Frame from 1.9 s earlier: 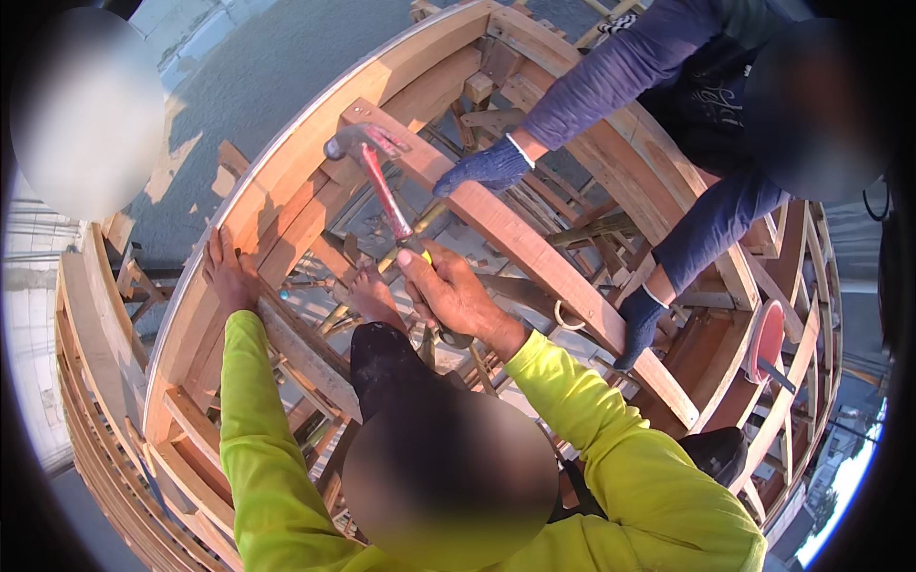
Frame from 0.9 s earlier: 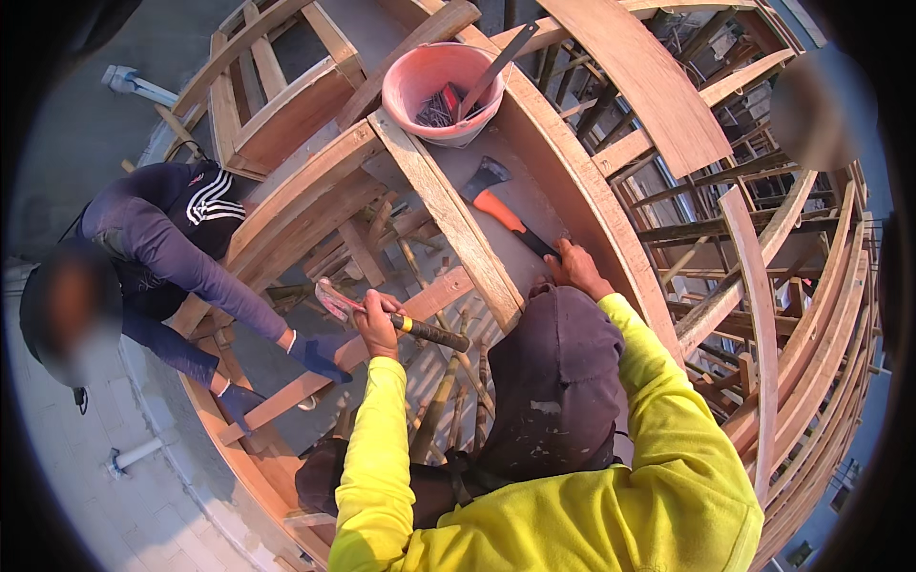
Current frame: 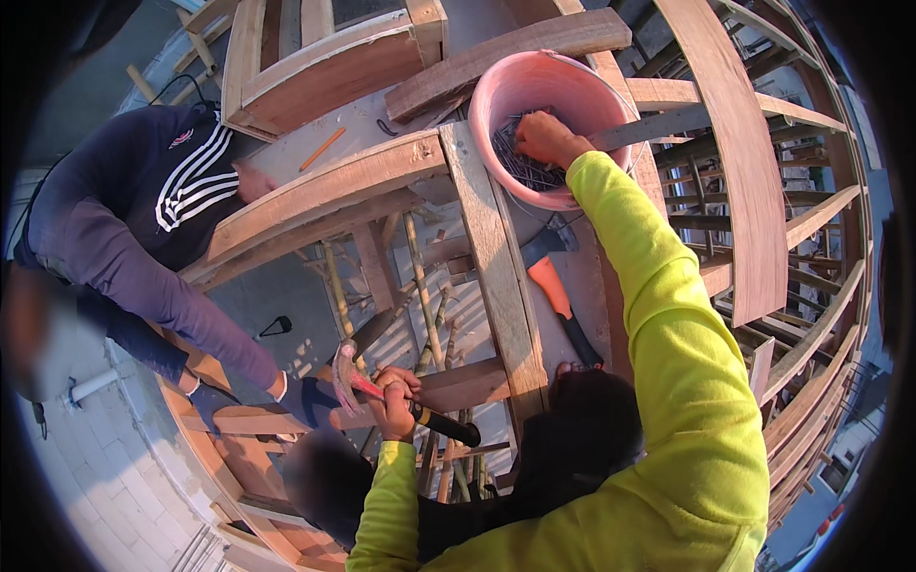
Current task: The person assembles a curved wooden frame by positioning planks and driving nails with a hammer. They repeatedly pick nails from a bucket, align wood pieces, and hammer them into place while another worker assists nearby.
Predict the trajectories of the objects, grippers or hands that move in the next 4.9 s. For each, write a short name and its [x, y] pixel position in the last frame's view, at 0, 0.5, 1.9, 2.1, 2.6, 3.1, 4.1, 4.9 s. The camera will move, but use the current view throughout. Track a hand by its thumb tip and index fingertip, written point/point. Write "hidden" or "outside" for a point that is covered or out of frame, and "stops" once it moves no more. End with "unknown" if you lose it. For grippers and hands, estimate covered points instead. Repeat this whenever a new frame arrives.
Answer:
claw hammer with red shaft and black-yellow grip: [401, 403] [400, 405] [426, 461] [422, 504] [420, 565] [823, 343] [558, 304] hidden
small bunch of steel nails: hidden hidden [438, 461] [402, 477] [414, 565] outside outside hidden
left hand: [397, 385]/[405, 397] [397, 385]/[407, 395] [418, 437]/[347, 402] [417, 496]/[396, 476] outside/[448, 564] outside outside outside
right hand: [518, 147]/[519, 141] [516, 152]/[514, 150] [470, 472]/[473, 466] [431, 478]/[432, 476] [471, 559]/[452, 519] [763, 367]/[767, 351] [543, 338]/[521, 330] unknown

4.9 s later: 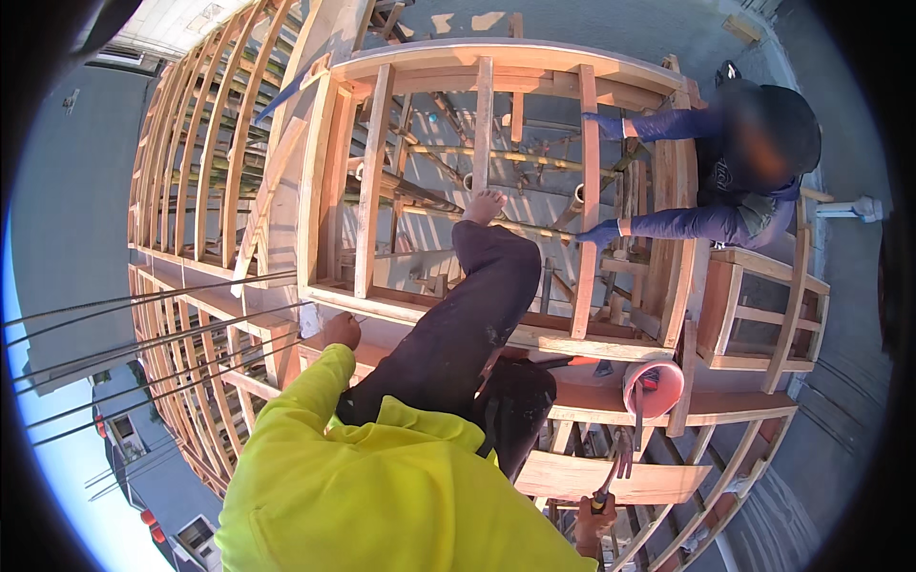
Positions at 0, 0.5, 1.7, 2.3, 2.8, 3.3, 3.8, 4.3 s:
claw hammer with red shaft and black-yellow grip: [605, 489] [654, 431] [519, 482] [517, 370] [562, 158] [604, 91] [546, 48] [473, 48]
small bunch of steel nails: hidden hidden [195, 295] [174, 132] outside [242, 69] outside outside
left hand: [354, 316]/[354, 317] [270, 401]/[273, 400] [195, 295]/[202, 293] [207, 291]/[211, 292] outside [251, 65]/[252, 70] outside outside
right hand: [585, 496]/[593, 492] [643, 451]/[648, 447] [499, 487]/[509, 487] [494, 388]/[506, 391] [544, 180]/[560, 183] [577, 98]/[599, 108] [512, 44]/[532, 56] [444, 35]/[455, 54]

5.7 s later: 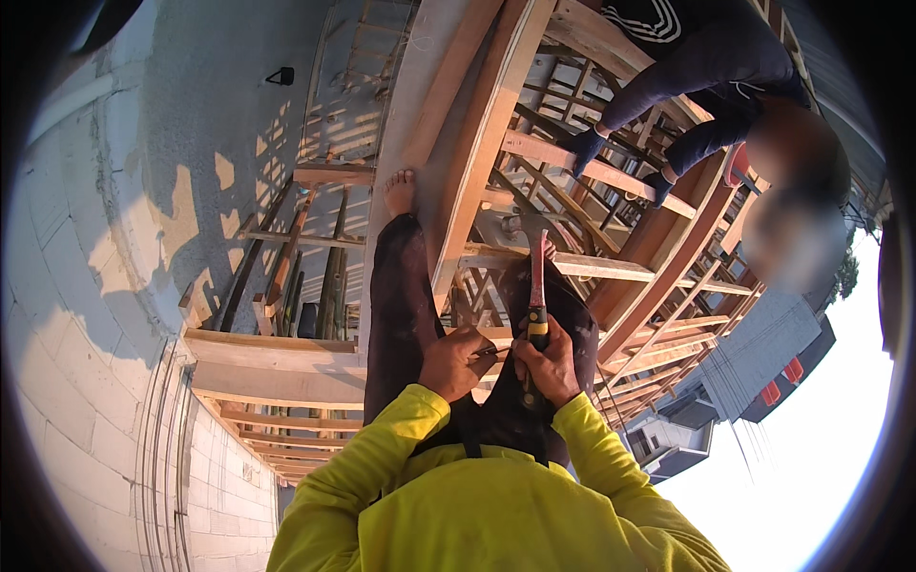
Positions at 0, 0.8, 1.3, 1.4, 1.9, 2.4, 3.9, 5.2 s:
claw hammer with red shaft and black-yellow grip: [537, 307] [582, 200] [544, 156] [537, 151] [514, 144] [517, 149] [502, 134] [552, 88]
small bunch of steel nails: [487, 352] [468, 134] [470, 123] [473, 123] [477, 122] [480, 123] hidden hidden
left hand: [491, 356]/[489, 348] [477, 133]/[475, 131] [479, 125]/[471, 121] [481, 125]/[473, 121] [483, 126]/[476, 123] [485, 125]/[479, 123] [462, 171]/[455, 164] [470, 176]/[458, 167]
right hand: [515, 341]/[523, 328] [578, 225]/[583, 209] [554, 178]/[552, 154] [548, 172]/[543, 144] [532, 165]/[513, 137] [535, 158]/[513, 134] [524, 148]/[502, 119] [517, 141]/[511, 112]

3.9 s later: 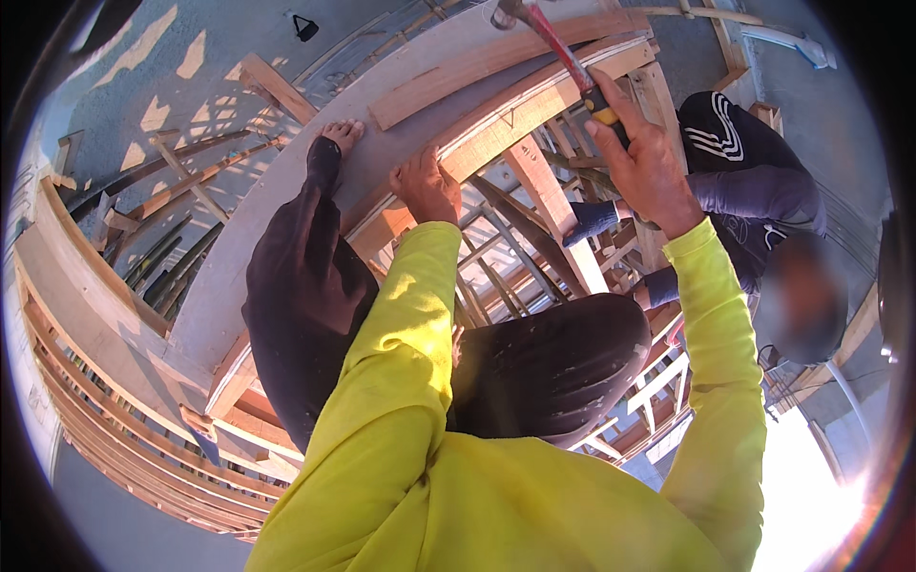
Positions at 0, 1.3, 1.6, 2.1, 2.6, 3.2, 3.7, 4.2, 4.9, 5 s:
claw hammer with red shaft and black-yellow grip: [584, 83] [752, 25] [649, 59] [769, 105] [586, 210] [553, 317] [572, 281] [561, 246] [619, 205] [596, 199]
small bunch of steel nails: hidden hidden hidden hidden hidden hidden [544, 231] [531, 128] [522, 132] [524, 135]
left hand: [435, 159]/[436, 141] [438, 173]/[434, 151] [439, 173]/[432, 150] [435, 166]/[431, 144] [418, 156]/[415, 141] [506, 353]/[509, 329] [552, 223]/[548, 226] [529, 127]/[524, 127] [522, 137]/[518, 133] [521, 140]/[518, 134]
right hand: [597, 121]/[602, 63] [628, 82]/[632, 54] [636, 104]/[638, 103] [627, 137]/[623, 131] [580, 238]/[588, 228] [539, 352]/[529, 345] [562, 270]/[547, 278] [553, 254]/[543, 252] [605, 212]/[612, 204] [594, 213]/[600, 203]

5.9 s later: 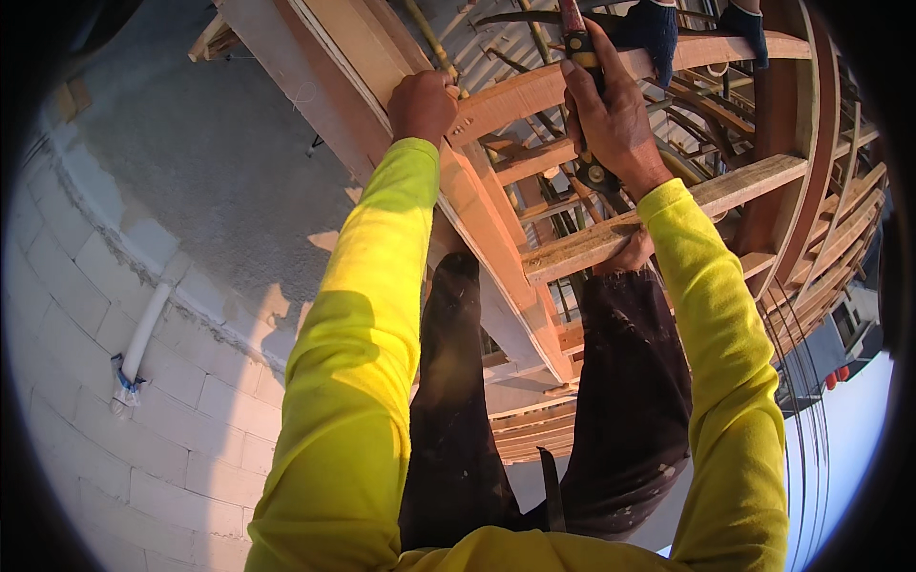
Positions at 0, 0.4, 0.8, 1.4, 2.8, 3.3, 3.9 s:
claw hammer with red shaft and black-yellow grip: [575, 36] [548, 94] [553, 103] [538, 112] [516, 136] [591, 20] [507, 103]
left hand: [447, 93]/[446, 81] [448, 87]/[442, 79] [365, 76]/[303, 62] [381, 63]/[331, 77] [385, 70]/[346, 76] [390, 73]/[349, 78] [384, 84]/[351, 83]
right hand: [560, 82]/[564, 35] [562, 112]/[560, 67] [561, 129]/[556, 87] [555, 137]/[556, 82] [530, 154]/[537, 97] [547, 63]/[573, 18] [524, 140]/[524, 84]

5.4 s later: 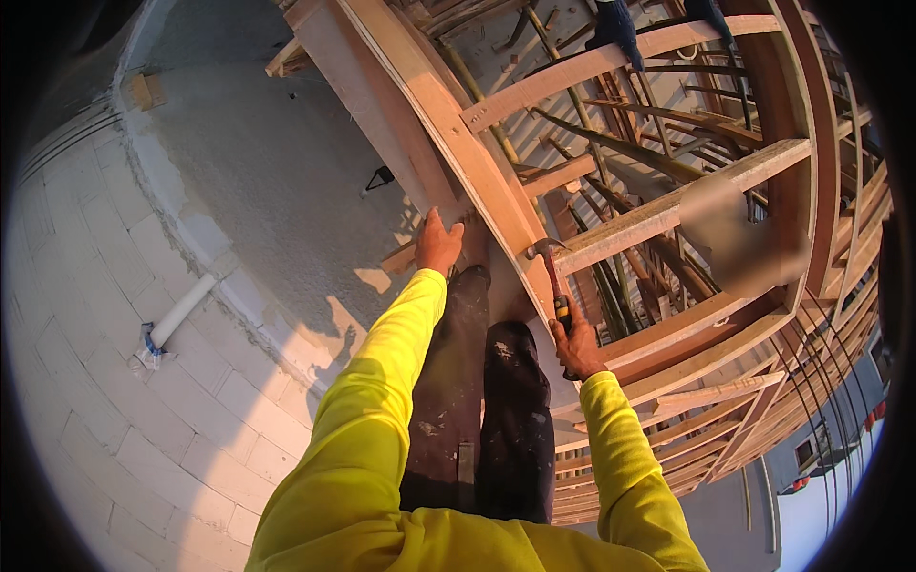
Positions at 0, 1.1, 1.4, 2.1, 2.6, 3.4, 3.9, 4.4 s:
claw hammer with red shaft and black-yellow grip: [558, 297] [612, 404] [612, 424] [554, 438] [549, 472] [510, 473] [546, 494] [542, 484]
loose narrow wooden board: [384, 114] [228, 181] [281, 338] [421, 550] [676, 563] hidden hidden hidden
left hand: [457, 223]/[430, 205] [326, 247]/[350, 234] [310, 393]/[335, 371] outside [445, 532]/[437, 503] [456, 351]/[443, 299] [396, 377]/[373, 335] [380, 379]/[365, 338]
right hand: [554, 325]/[565, 299] [600, 423]/[609, 418] [596, 445]/[605, 432] [542, 451]/[552, 445] [533, 482]/[537, 476] [492, 491]/[498, 483] [533, 501]/[541, 495] [531, 492]/[541, 483]

